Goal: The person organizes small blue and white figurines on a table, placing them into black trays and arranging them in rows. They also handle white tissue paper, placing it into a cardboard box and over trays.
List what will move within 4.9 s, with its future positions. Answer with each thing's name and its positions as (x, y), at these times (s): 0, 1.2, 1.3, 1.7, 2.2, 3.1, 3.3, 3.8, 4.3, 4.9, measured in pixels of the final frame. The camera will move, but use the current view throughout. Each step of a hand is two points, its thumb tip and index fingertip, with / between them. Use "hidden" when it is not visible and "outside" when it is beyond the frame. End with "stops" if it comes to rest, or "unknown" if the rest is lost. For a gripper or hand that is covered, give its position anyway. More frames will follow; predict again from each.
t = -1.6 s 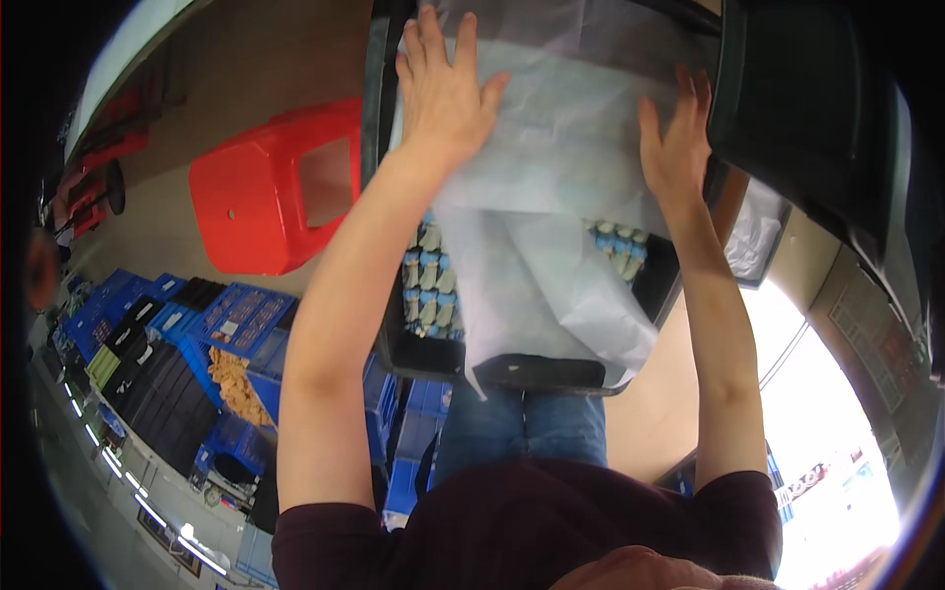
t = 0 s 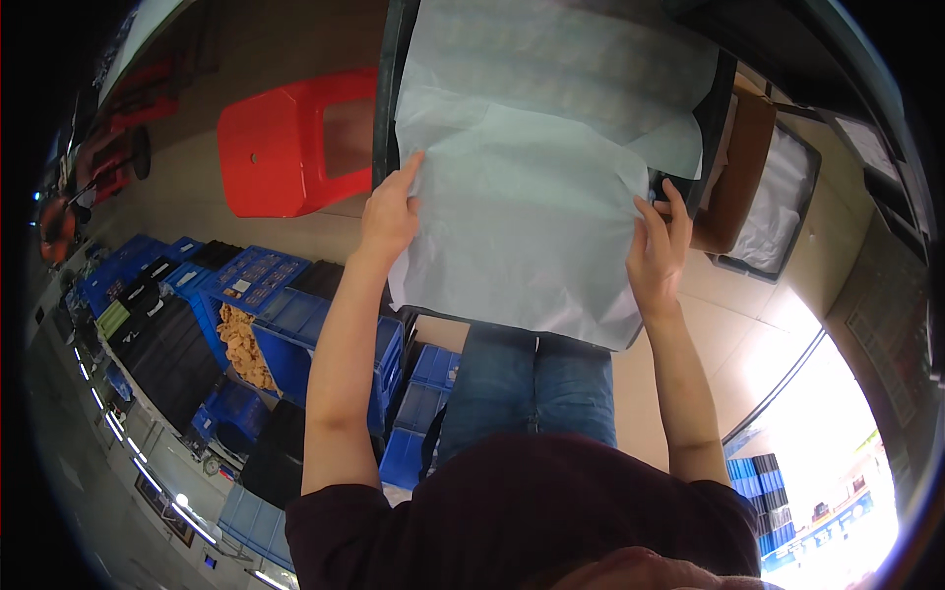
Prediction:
white tissue paper sheet: (520, 221) (539, 217) (539, 218) (534, 210) (529, 218) (512, 211) stops
right hand: (642, 223)/(644, 197) (649, 273)/(634, 252) (664, 250)/(656, 220) (571, 197)/(597, 159) (598, 183)/(629, 149) (545, 286)/(531, 240) (450, 187)/(439, 140) (458, 171)/(466, 140) (564, 342)/(585, 330) (601, 328)/(638, 320)

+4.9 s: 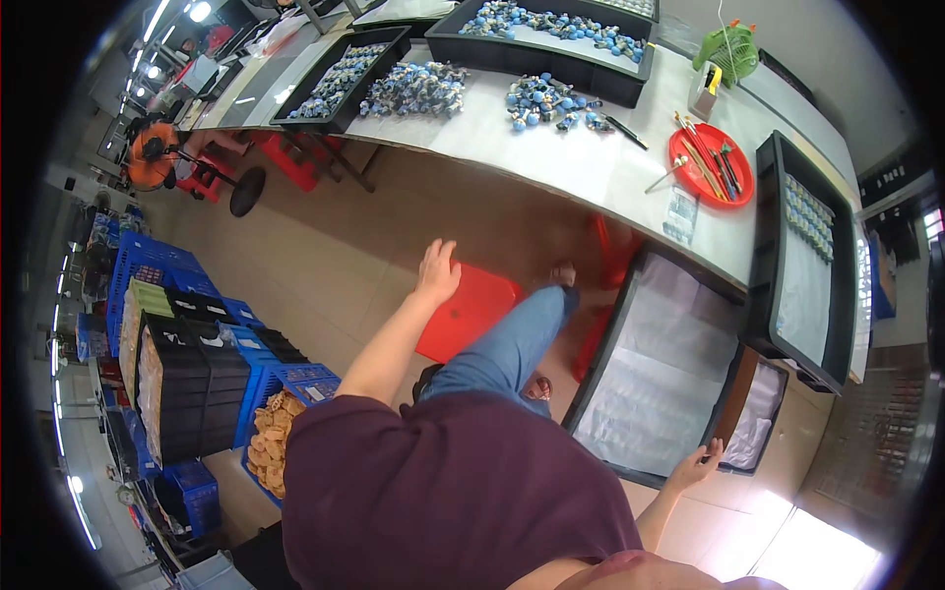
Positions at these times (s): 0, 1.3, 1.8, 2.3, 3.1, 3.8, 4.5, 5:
left hand: (457, 265)/(451, 242) (473, 148)/(481, 135) (481, 142)/(488, 129) (427, 127)/(424, 110) (450, 100)/(446, 88) (474, 97)/(477, 85) (474, 101)/(481, 93) (463, 82)/(473, 77)
right hand: (704, 448)/(718, 441) (506, 291)/(513, 287) (519, 285)/(526, 279) (466, 181)/(473, 168) (465, 117)/(481, 93) (488, 99)/(489, 91) (486, 104)/(487, 99) (489, 83)/(490, 73)

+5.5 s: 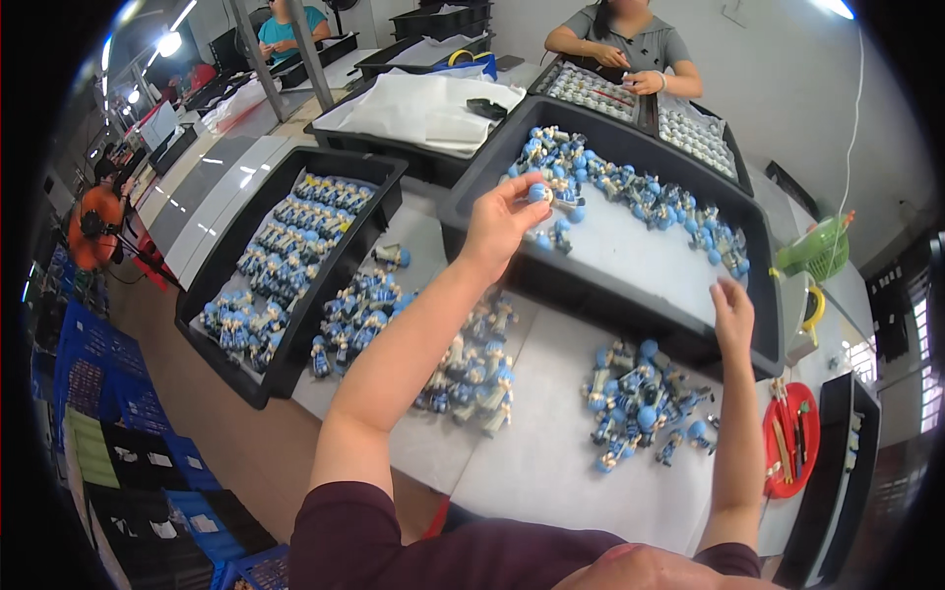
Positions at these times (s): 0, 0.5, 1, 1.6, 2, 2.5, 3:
blue and white figurine: (546, 196) (526, 155) (554, 117) (552, 93) (559, 99) (555, 98) (580, 84)
left hand: (545, 207)/(540, 180) (526, 158)/(526, 143) (544, 118)/(547, 111) (549, 93)/(546, 90) (553, 98)/(551, 95) (552, 96)/(549, 95) (574, 90)/(565, 88)
right hand: (715, 288)/(719, 279) (713, 297)/(715, 301) (717, 311)/(717, 320) stops

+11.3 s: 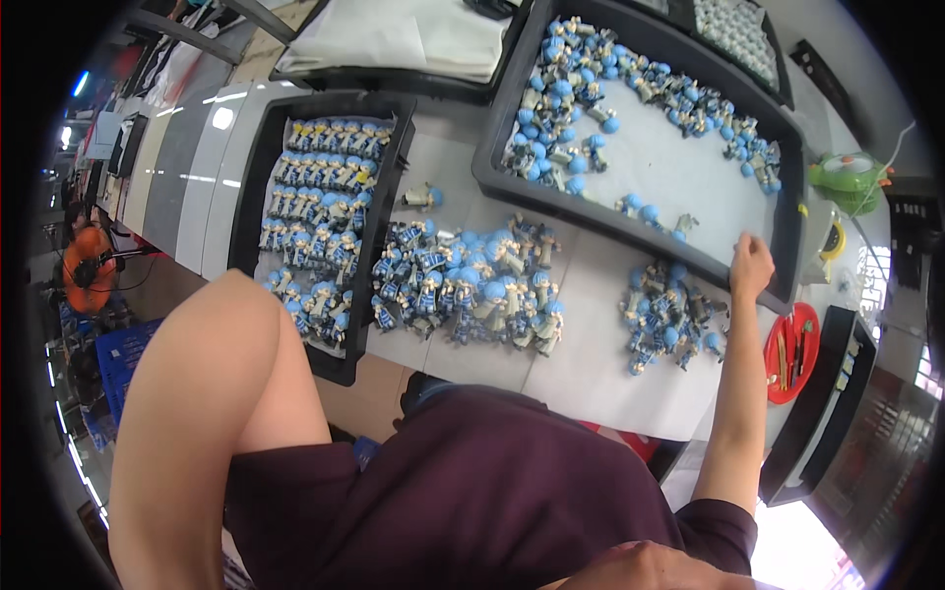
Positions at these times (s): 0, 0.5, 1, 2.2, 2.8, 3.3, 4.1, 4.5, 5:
blue and white figurine: hidden hidden hidden hidden hidden (567, 303) (659, 14) outside hidden
right hand: (745, 232)/(746, 238) (663, 178)/(666, 150) (572, 310)/(596, 263) (564, 290)/(605, 252) (528, 313)/(579, 300) (554, 314)/(577, 290) (676, 20)/(672, 19) outside (567, 252)/(570, 227)

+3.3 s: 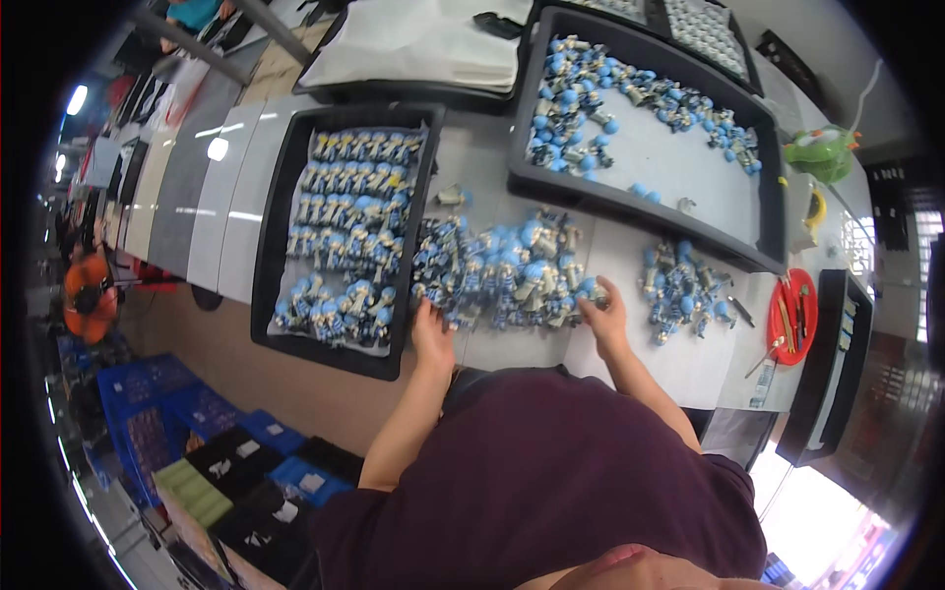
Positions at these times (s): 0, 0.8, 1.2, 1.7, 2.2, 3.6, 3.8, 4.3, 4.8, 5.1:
blue and white figurine: (591, 291) (650, 29) outside hidden hidden hidden hidden hidden hidden hidden
left hand: (426, 301)/(434, 299) (416, 290)/(437, 282) (416, 301)/(440, 293) (425, 293)/(443, 287) (433, 282)/(447, 277) (449, 279)/(445, 271) (445, 277)/(444, 270) (451, 277)/(435, 274) (497, 332)/(497, 282) (656, 409)/(680, 391)
right hand: (581, 301)/(598, 278) (665, 33)/(661, 32) outside/(625, 1) (597, 232)/(595, 212) (569, 269)/(617, 248) (519, 283)/(552, 226) unknown

